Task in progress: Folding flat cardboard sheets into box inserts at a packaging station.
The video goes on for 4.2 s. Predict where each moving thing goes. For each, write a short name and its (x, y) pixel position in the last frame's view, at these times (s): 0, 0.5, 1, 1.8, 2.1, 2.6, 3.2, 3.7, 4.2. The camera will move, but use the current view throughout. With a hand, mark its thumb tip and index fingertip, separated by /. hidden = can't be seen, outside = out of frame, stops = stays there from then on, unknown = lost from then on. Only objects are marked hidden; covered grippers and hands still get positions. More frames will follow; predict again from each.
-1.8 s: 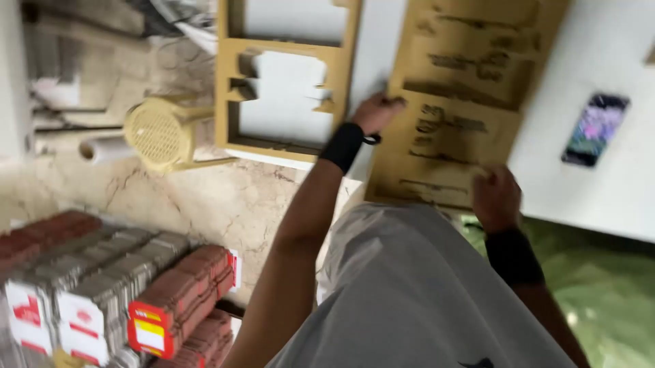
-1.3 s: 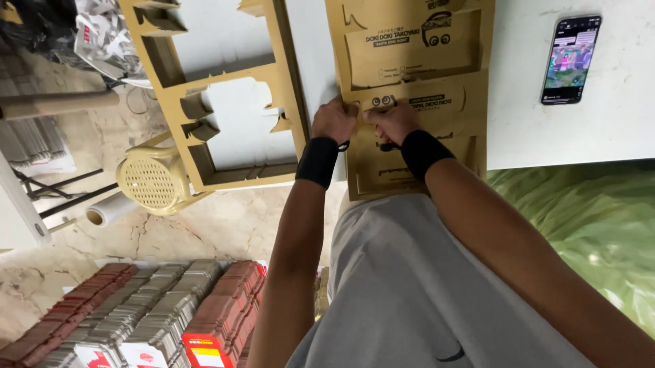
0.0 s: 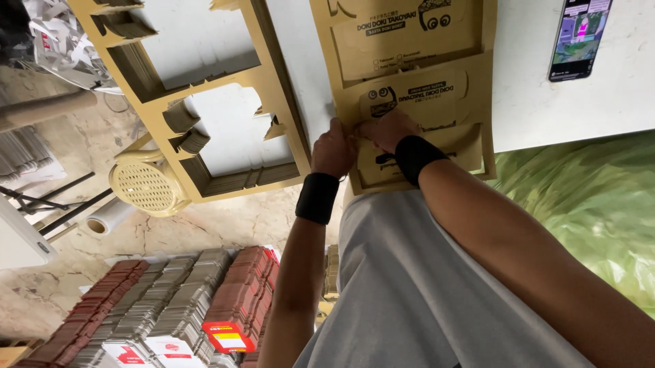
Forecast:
left hand: (350, 139)/(341, 133) (356, 148)/(345, 129) (368, 149)/(343, 128) (373, 144)/(352, 129) (361, 130)/(343, 125) (363, 137)/(354, 139) (356, 122)/(341, 114) (361, 124)/(346, 112) (355, 124)/(339, 113)
right hand: (354, 132)/(374, 148) (375, 139)/(390, 146) (372, 131)/(380, 137) (373, 159)/(389, 170) (361, 159)/(386, 168) (370, 153)/(383, 162) (361, 149)/(382, 158) (358, 153)/(384, 164) (450, 99)/(457, 102)

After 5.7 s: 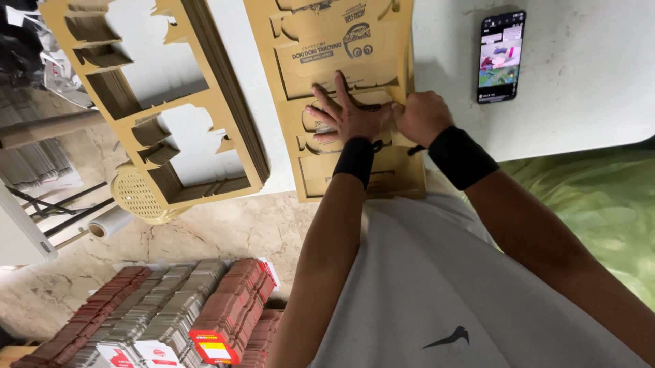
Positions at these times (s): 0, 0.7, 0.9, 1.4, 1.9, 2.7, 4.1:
left hand: (400, 104)/(335, 74) (390, 111)/(327, 74) (391, 110)/(326, 74) (392, 112)/(324, 74) (393, 103)/(323, 73) (397, 136)/(342, 87) (396, 129)/(336, 91)
right hand: (399, 104)/(408, 115) (390, 105)/(416, 110) (394, 106)/(414, 110) (392, 108)/(396, 100) (396, 106)/(402, 96) (417, 129)/(420, 123) (415, 138)/(420, 129)

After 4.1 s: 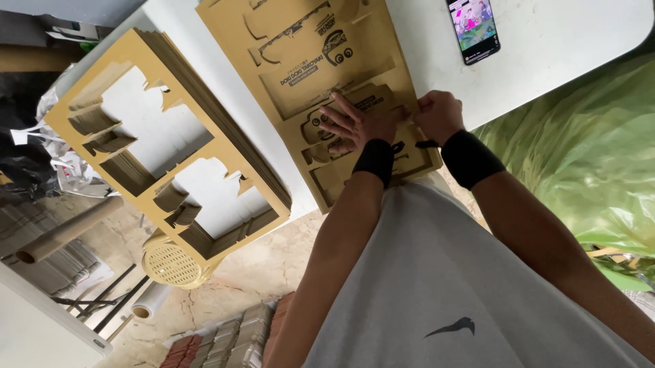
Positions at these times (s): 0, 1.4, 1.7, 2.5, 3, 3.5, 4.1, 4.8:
left hand: (399, 110)/(331, 95) (383, 99)/(327, 93) (383, 97)/(329, 91) (381, 98)/(327, 90) (373, 103)/(319, 99) (295, 114)/(284, 97) (301, 120)/(283, 109) (297, 128)/(281, 116)
right hand: (417, 114)/(419, 105) (403, 90)/(415, 87) (400, 97)/(410, 96) (397, 88)/(400, 100) (400, 77)/(400, 99) (402, 76)/(406, 98) (401, 74)/(401, 94) (399, 73)/(398, 93)

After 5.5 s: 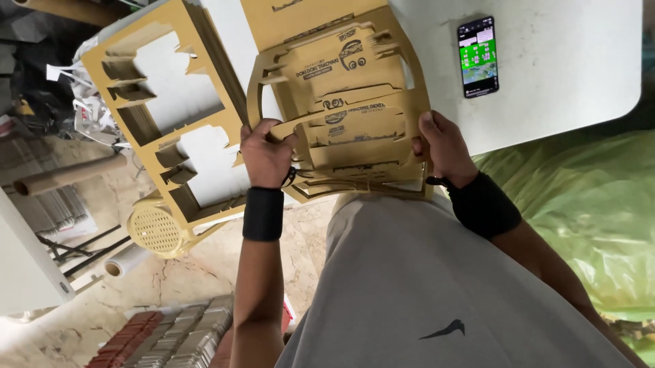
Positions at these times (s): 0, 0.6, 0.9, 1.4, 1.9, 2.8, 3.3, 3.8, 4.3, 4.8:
brown die-cut cardboard frame bundle: (343, 108) (335, 109) (324, 102) (310, 154) (331, 203) (347, 165) (388, 89) (376, 89) (374, 102) (371, 108)
left hand: (291, 138)/(282, 127) (270, 142)/(257, 130) (252, 124)/(234, 114) (231, 131)/(241, 135) (248, 213)/(248, 212) (224, 127)/(281, 145) (302, 81)/(297, 29) (295, 113)/(271, 78) (302, 128)/(281, 102) (290, 138)/(266, 120)
right hand: (426, 111)/(418, 132) (439, 117)/(421, 113) (446, 125)/(422, 106) (409, 157)/(415, 129) (478, 150)/(636, 144) (544, 164)/(599, 167) (424, 128)/(472, 78) (455, 98)/(475, 63) (454, 101)/(467, 77) (458, 92)/(483, 79)

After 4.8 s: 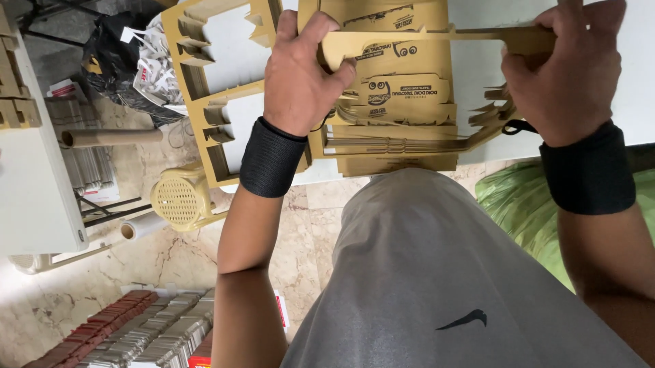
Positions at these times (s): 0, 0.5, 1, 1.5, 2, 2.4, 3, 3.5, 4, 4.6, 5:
brown die-cut cardboard frame bundle: (430, 46) (446, 58) (402, 85) (387, 91) (382, 92) (389, 80) (404, 69) (421, 58) (427, 54) (445, 87) (516, 89)
left hand: (348, 63)/(334, 35) (356, 74)/(337, 49) (336, 98)/(323, 75) (318, 103)/(323, 81) (309, 103)/(312, 77) (322, 98)/(317, 81) (340, 95)/(339, 65) (338, 89)/(339, 65) (382, 72)/(362, 51) (406, 74)/(396, 49) (417, 91)/(424, 86)
right hand: (514, 51)/(543, 30) (537, 62)/(560, 47) (482, 100)/(495, 87) (457, 113)/(470, 87) (454, 111)/(467, 88) (464, 93)/(472, 55) (481, 78)/(483, 52) (496, 67)/(503, 38) (481, 70)/(516, 20) (552, 64)/(538, 64) (412, 133)/(397, 129)

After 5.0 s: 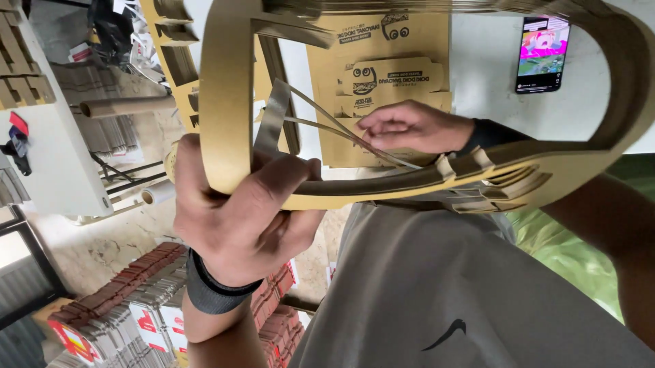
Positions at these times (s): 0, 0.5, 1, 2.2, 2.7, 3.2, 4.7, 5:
brown die-cut cardboard frame bundle: (414, 169) (415, 172) (394, 115) (369, 54) (359, 27) (355, 40) (370, 44) (375, 50)
left hand: (305, 164)/(307, 163) (316, 166)/(310, 165) (294, 136)/(282, 119) (287, 92)/(262, 74) (287, 84)/(258, 66) (283, 99)/(257, 76) (280, 97)/(256, 83) (283, 106)/(260, 88)
right hand: (377, 145)/(363, 138) (360, 162)/(361, 138) (551, 30)/(540, 31) (468, 48)/(487, 8) outside outside (518, 16)/outside (515, 27)/outside

